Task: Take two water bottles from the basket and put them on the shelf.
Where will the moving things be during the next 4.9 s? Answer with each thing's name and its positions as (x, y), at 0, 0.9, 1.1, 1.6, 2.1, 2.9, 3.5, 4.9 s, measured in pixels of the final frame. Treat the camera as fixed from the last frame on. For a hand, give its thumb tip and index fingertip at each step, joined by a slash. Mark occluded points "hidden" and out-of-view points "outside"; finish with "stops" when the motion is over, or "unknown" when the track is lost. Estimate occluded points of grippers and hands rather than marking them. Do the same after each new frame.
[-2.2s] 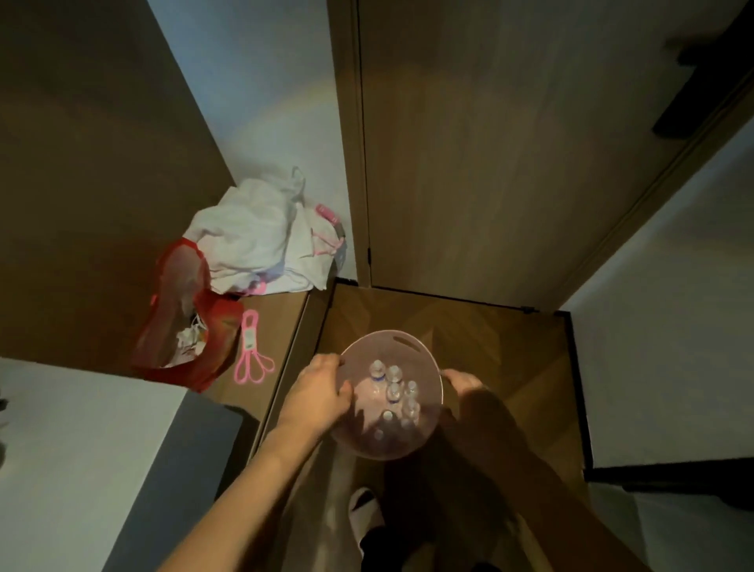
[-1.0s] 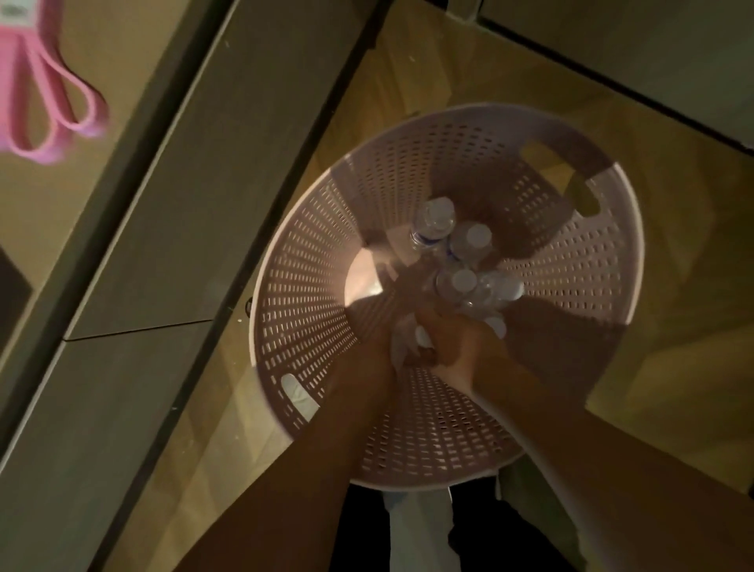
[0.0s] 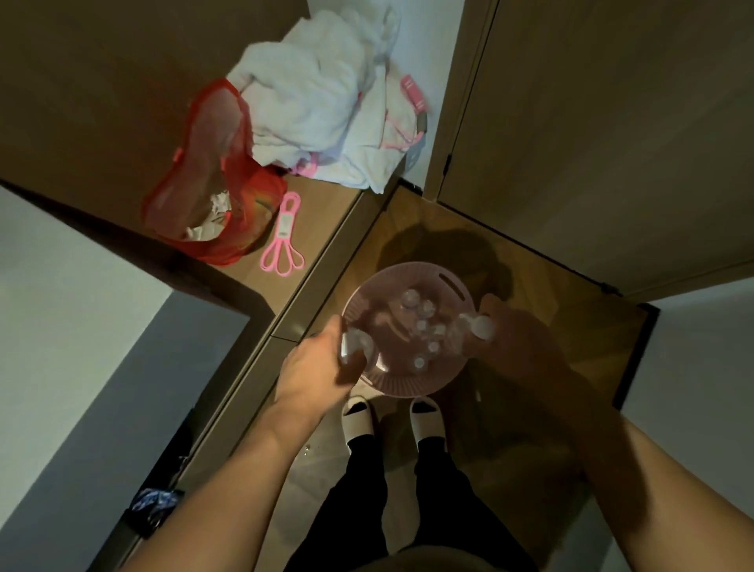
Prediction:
water bottle with red label and white cap: (357, 348) (206, 478) outside outside hidden hidden hidden hidden
water bottle with red label and white cap: (467, 334) (263, 435) (143, 562) outside outside hidden hidden hidden
left hand: (366, 353)/(350, 336) (190, 482)/(159, 483) outside outside unknown
right hand: (463, 335)/(476, 312) (256, 460)/(250, 433) outside/(117, 562) outside unknown

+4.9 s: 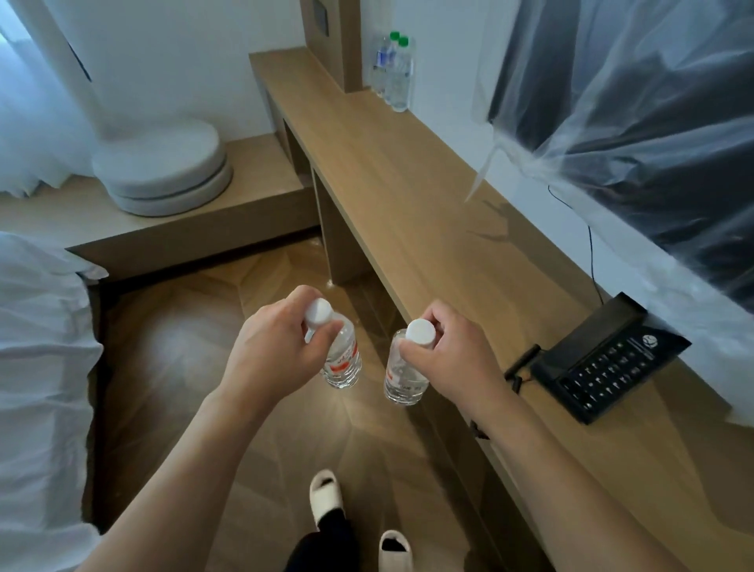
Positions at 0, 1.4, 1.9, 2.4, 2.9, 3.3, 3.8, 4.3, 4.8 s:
water bottle with red label and white cap: (336, 347) (224, 86) (252, 45) (330, 35) (379, 32) (395, 44) (404, 51) (405, 53) (391, 31)
water bottle with red label and white cap: (409, 363) (252, 88) (274, 51) (348, 43) (383, 34) (403, 39) (407, 39) (408, 41) (398, 26)
left hand: (338, 321)/(322, 310) (228, 76)/(224, 74) (264, 43)/(260, 42) (334, 32)/(335, 38) (384, 35)/(389, 33) (400, 47)/(407, 43) (409, 52)/(416, 48) (406, 53)/(416, 48) (397, 34)/(411, 23)
right hand: (397, 342)/(420, 335) (260, 97)/(271, 95) (292, 67)/(299, 66) (360, 63)/(364, 61) (394, 53)/(399, 52) (411, 59)/(417, 58) (416, 57)/(422, 57) (416, 56)/(422, 60) (407, 44)/(424, 44)

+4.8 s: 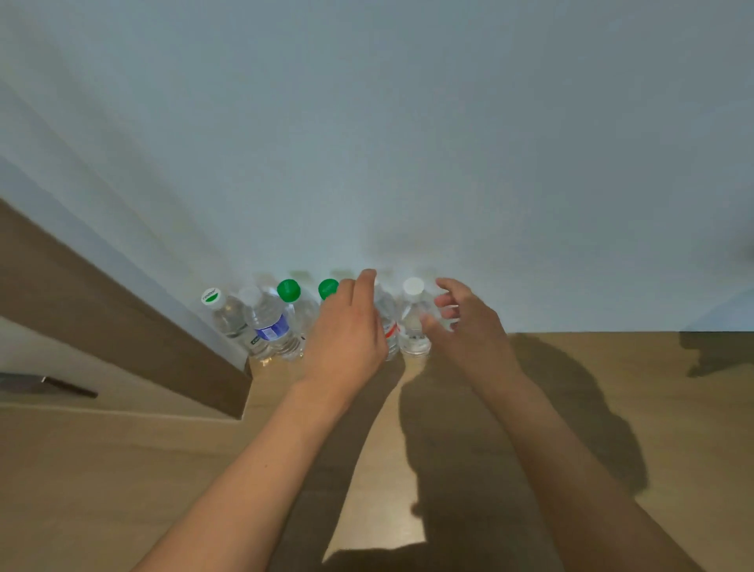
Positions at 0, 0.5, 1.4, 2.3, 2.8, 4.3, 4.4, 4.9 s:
left hand: (370, 311)/(371, 270) (449, 407)/(447, 360) unknown
right hand: (421, 313)/(434, 280) (540, 444)/(562, 377) unknown

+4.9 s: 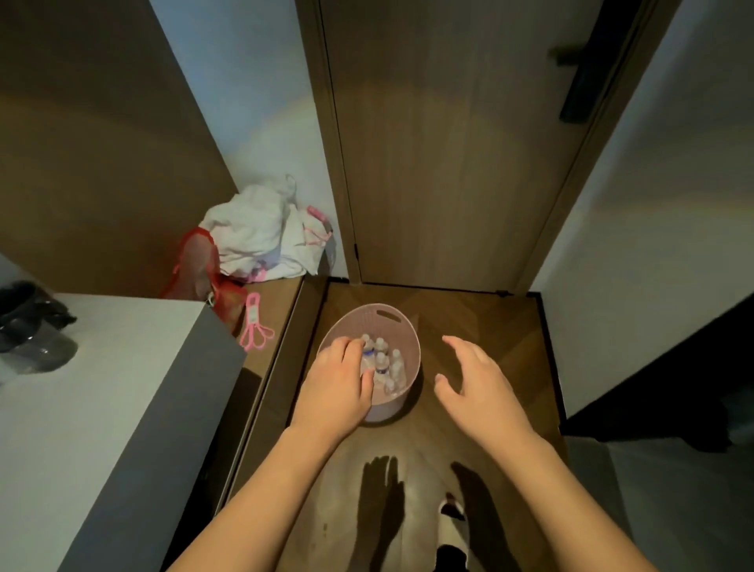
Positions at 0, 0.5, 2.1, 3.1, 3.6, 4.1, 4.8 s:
clear ribbed water bottle: hidden hidden (385, 375) (330, 334) outside hidden hidden
clear ribbed water bottle: hidden hidden (391, 365) (347, 299) outside hidden hidden
left hand: (369, 367)/(363, 338) (361, 284)/(354, 279) (386, 378)/(380, 374) (315, 326)/(306, 339) outside unknown
right hand: (433, 372)/(442, 329) (421, 271)/(417, 259) (391, 364)/(391, 362) (333, 300)/(329, 290) outside unknown

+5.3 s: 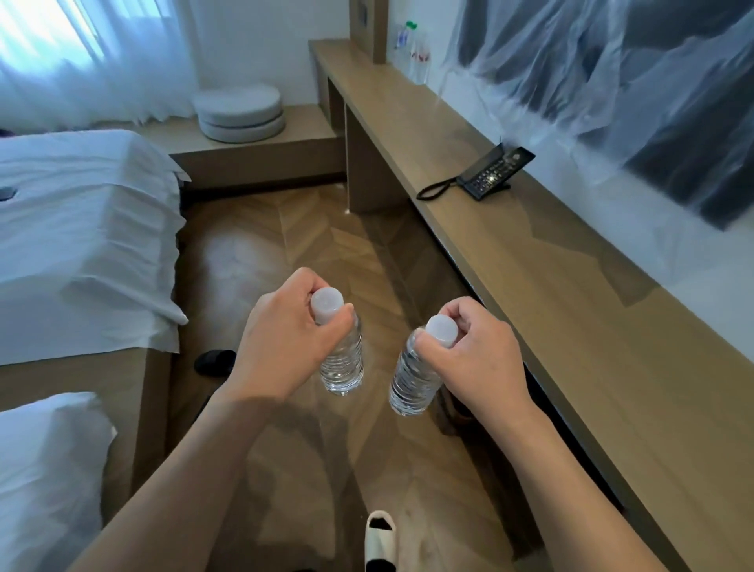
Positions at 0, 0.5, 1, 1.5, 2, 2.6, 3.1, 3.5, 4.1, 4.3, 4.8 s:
clear ribbed water bottle: (338, 344) (322, 221) (300, 161) (300, 117) (288, 96) (272, 67) (286, 38) (322, 47) (383, 58) (396, 63) (418, 69)
clear ribbed water bottle: (419, 368) (379, 235) (342, 168) (337, 123) (322, 102) (298, 70) (313, 48) (342, 51) (397, 61) (409, 63) (425, 70)
left hand: (351, 305)/(330, 305) (323, 159)/(308, 159) (295, 96)/(284, 95) (298, 59)/(289, 56) (283, 40)/(276, 39) (265, 15)/(260, 14) outside (319, 5)/(315, 4) (381, 17)/(378, 15) (394, 23)/(393, 21) (418, 29)/(420, 28)
right hand: (417, 334)/(438, 332) (367, 184)/(382, 185) (328, 116)/(340, 117) (325, 79)/(335, 80) (310, 59)/(318, 59) (286, 30)/(292, 31) (304, 15)/(310, 16) (336, 18)/(341, 19) (394, 31)/(398, 31) (406, 35)/(409, 34) (425, 40)/(429, 41)

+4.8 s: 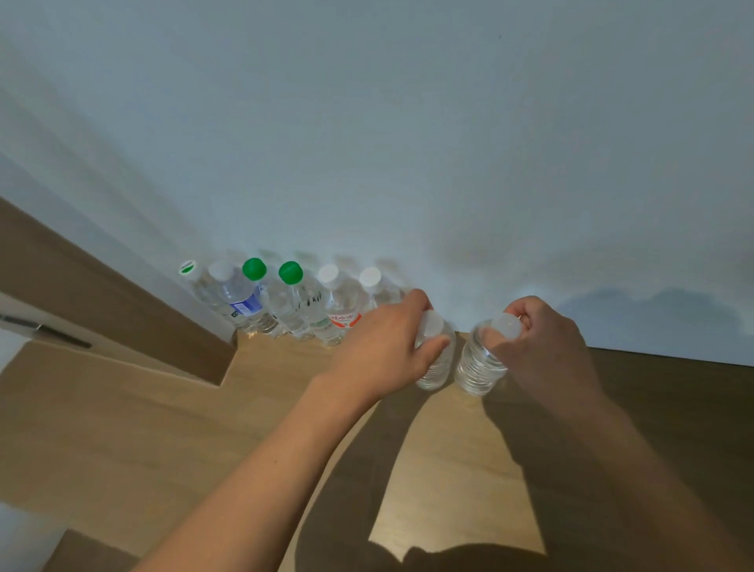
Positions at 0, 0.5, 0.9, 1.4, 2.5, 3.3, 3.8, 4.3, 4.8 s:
clear ribbed water bottle: (435, 350) (428, 317) (429, 320) (427, 318) (426, 319) (426, 319) hidden hidden hidden
clear ribbed water bottle: (487, 355) (483, 332) (472, 326) (463, 321) (460, 327) (460, 327) hidden hidden hidden
left hand: (449, 332)/(428, 314) (436, 295)/(419, 281) (431, 296)/(417, 280) (423, 293)/(412, 275) (401, 360)/(402, 316) unknown
right hand: (483, 328)/(501, 322) (482, 307)/(501, 302) (471, 298)/(486, 295) (456, 295)/(472, 282) (468, 388)/(501, 332) unknown

